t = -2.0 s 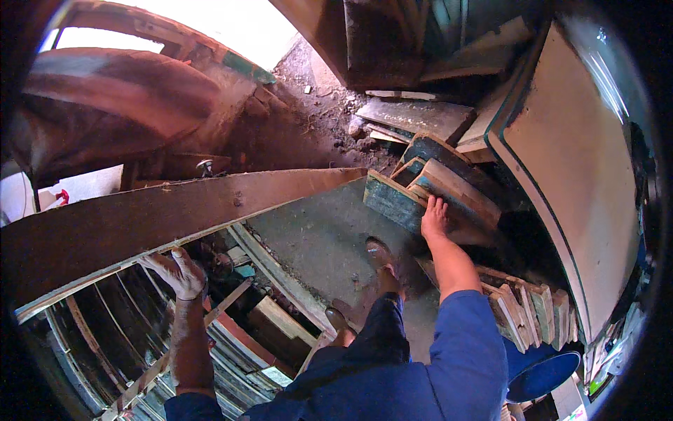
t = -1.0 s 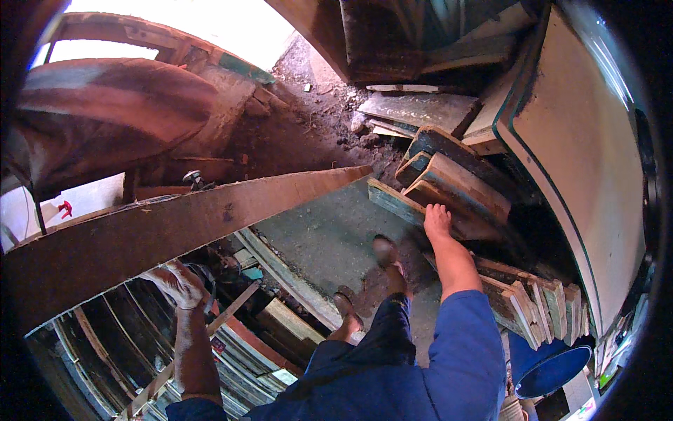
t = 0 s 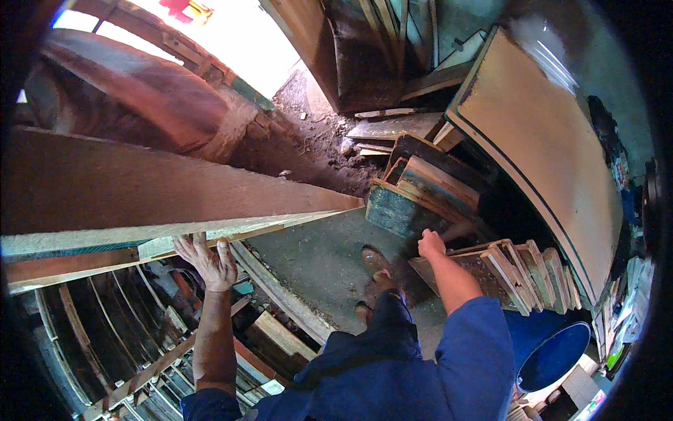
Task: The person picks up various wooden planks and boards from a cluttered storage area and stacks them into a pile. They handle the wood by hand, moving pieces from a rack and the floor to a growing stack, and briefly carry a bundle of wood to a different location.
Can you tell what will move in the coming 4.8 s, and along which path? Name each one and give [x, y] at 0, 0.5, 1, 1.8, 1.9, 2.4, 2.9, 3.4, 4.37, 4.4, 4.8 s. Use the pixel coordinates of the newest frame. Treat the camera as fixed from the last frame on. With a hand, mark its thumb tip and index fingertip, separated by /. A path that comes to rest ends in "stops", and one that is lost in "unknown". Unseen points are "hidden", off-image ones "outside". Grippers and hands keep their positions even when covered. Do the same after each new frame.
wood-framed wire mesh door: [168, 216] [194, 233] [205, 213] [216, 203] [214, 210] [215, 252] [184, 295] [159, 337] [166, 408] [162, 415] outside
left hand: [224, 241]/[197, 221] [231, 248]/[204, 226] [222, 232]/[194, 213] [207, 226]/[173, 216] [205, 228]/[172, 217] [212, 259]/[185, 245] [230, 307]/[198, 291] [252, 347]/[220, 325] outside outside outside
right hand: [421, 243]/[425, 236] [424, 277]/[431, 270] [424, 243]/[431, 230] [419, 222]/[424, 207] [418, 223]/[422, 212] [444, 222]/[445, 218] [411, 225]/[415, 213] [339, 353]/[308, 323] [304, 409]/[289, 409] [303, 410]/[288, 411] outside

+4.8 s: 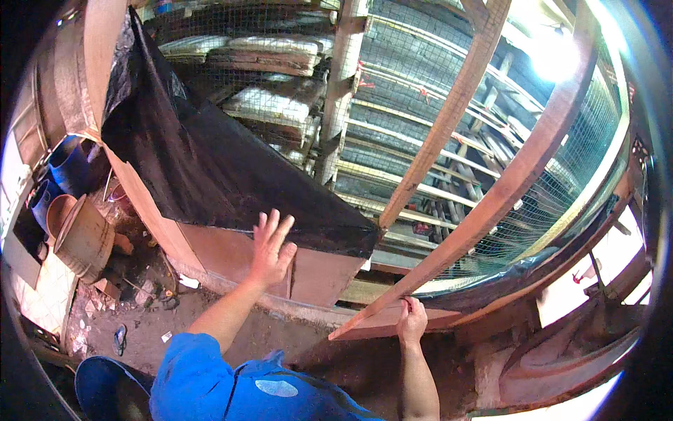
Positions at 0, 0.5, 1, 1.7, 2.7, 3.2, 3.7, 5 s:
wood-framed wire mesh door: [520, 258] [497, 238] [498, 236] [498, 251] [486, 226] [492, 227] [488, 233] [527, 262]
left hand: [294, 246]/[290, 221] [290, 284]/[290, 266] [272, 284]/[272, 270] [288, 298]/[290, 286] [406, 197]/[409, 173] [409, 190]/[409, 163] [416, 201]/[411, 173] [415, 420]/outside
right hand: [405, 303]/[408, 299] [399, 255]/[402, 256] [401, 246]/[404, 246] [400, 264]/[408, 255] outside outside outside outside

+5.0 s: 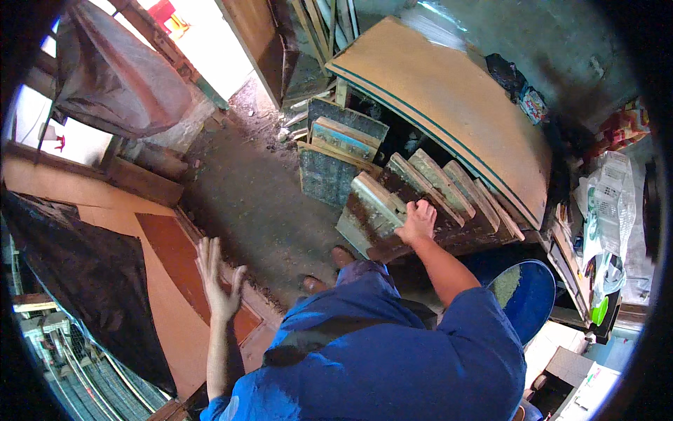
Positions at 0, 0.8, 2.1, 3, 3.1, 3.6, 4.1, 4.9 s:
thick layered bundle of boards: [376, 210] [315, 251] [226, 300] [198, 256] [192, 250] [195, 252] [195, 239] [245, 256]
dark board with white speckles: [412, 189] [412, 189] [356, 223] [216, 179] [206, 169] [218, 172] [215, 193] [254, 238]
worn brown board: [440, 187] [440, 187] [382, 205] [239, 133] [228, 122] [233, 140] [229, 154] [278, 203]
left hand: [243, 268]/[217, 243] [296, 265]/[291, 242] [216, 324]/[197, 324] [177, 273]/[162, 274] [173, 268]/[157, 267] [192, 279]/[174, 280] [193, 280]/[172, 278] [243, 311]/[222, 308]
right hand: [403, 229]/[414, 201] [356, 211]/[363, 182] [387, 233]/[396, 195] [247, 161]/[247, 118] [238, 146]/[238, 109] [255, 162]/[248, 125] [250, 175]/[243, 135] [285, 218]/[291, 180]

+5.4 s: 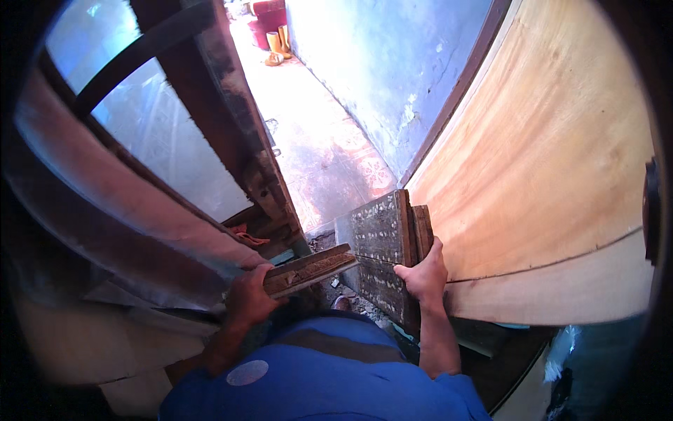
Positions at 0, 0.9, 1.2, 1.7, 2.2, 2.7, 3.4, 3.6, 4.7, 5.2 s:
thick layered bundle of boards: [307, 273] [331, 194] [332, 178] [273, 166] [220, 141] [250, 101] [253, 83] [251, 77] [273, 58] [304, 62]
dark board with white speckles: [379, 247] [387, 259] [386, 251] [376, 216] [352, 160] [366, 132] [347, 98] [339, 95] [329, 89] [336, 94]
worn brown board: [423, 237] [433, 245] [431, 241] [427, 192] [401, 126] [399, 110] [371, 78] [362, 78] [350, 77] [364, 83]
left hand: [285, 299]/[271, 271] [314, 201]/[299, 177] [316, 180]/[302, 160] [245, 162]/[234, 148] [197, 131]/[186, 126] [244, 87]/[229, 85] [249, 70]/[236, 69] [250, 65]/[238, 62] [268, 47]/[262, 45] [297, 51]/[298, 48]
right hand: [403, 267]/[437, 239] [408, 248]/[444, 230] [405, 237]/[441, 224] [377, 185]/[421, 169] [345, 118]/[385, 99] [371, 96]/[394, 86] [350, 67]/[365, 60] [344, 67]/[359, 61] [338, 66]/[347, 56] [349, 71]/[349, 66]

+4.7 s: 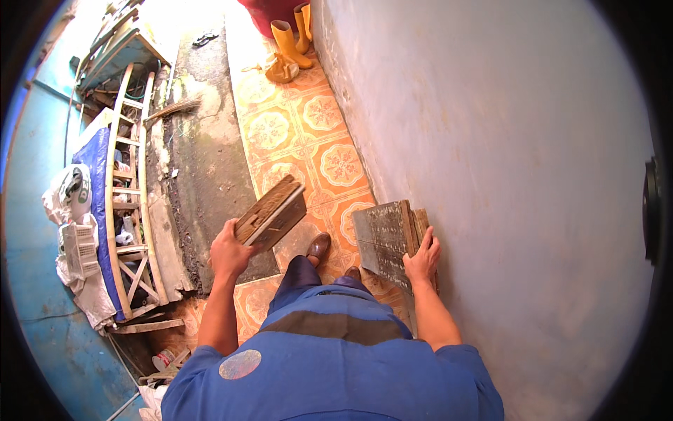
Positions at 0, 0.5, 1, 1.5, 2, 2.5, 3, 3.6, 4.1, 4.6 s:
thick layered bundle of boards: [272, 215] [335, 162] [377, 166] [393, 180] [403, 171] [412, 153] stops
dark board with white speckles: [383, 242] [390, 230] [383, 235] [381, 230] [379, 227] [379, 200] [378, 181] [393, 188] stops
worn brown board: [422, 232] [437, 243] [428, 237] stops
left hand: [259, 244]/[239, 223] [321, 168]/[321, 142] [360, 160]/[375, 139] [384, 165]/[404, 153] [401, 156]/[416, 134] [296, 191]/[287, 180] [291, 204]/[283, 195] [316, 204]/[311, 195] [344, 230]/[343, 217] [401, 278]/[405, 271]
right hand: [409, 255]/[434, 227] [424, 250]/[429, 223] [400, 258]/[399, 232] [397, 261]/[392, 233] [398, 256]/[395, 229] [408, 214]/[409, 184] [410, 194]/[412, 169] [382, 282]/[391, 278] [358, 340]/[366, 341] [329, 368]/[327, 372]

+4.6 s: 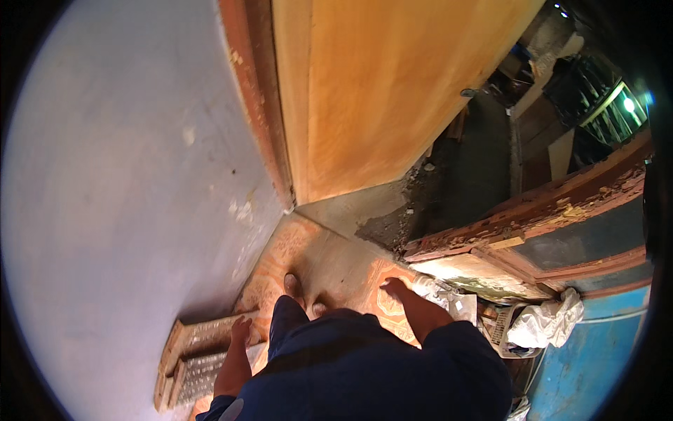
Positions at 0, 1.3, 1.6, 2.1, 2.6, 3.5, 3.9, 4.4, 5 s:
left hand: [252, 319]/[244, 314] [353, 124]/[350, 94] [359, 125]/[357, 96] [392, 133]/[402, 116] [381, 126]/[391, 122] [401, 131]/[383, 109] [423, 162]/[409, 159] [469, 104]/[457, 110] [493, 106]/[484, 113]
right hand: [378, 288]/[384, 278] [426, 241]/[429, 244] [436, 232]/[434, 233] [448, 232]/[440, 239] [472, 160]/[470, 169] [523, 179]/[523, 183] [531, 163]/[531, 164] [524, 115]/[525, 118] [491, 55]/[488, 49]

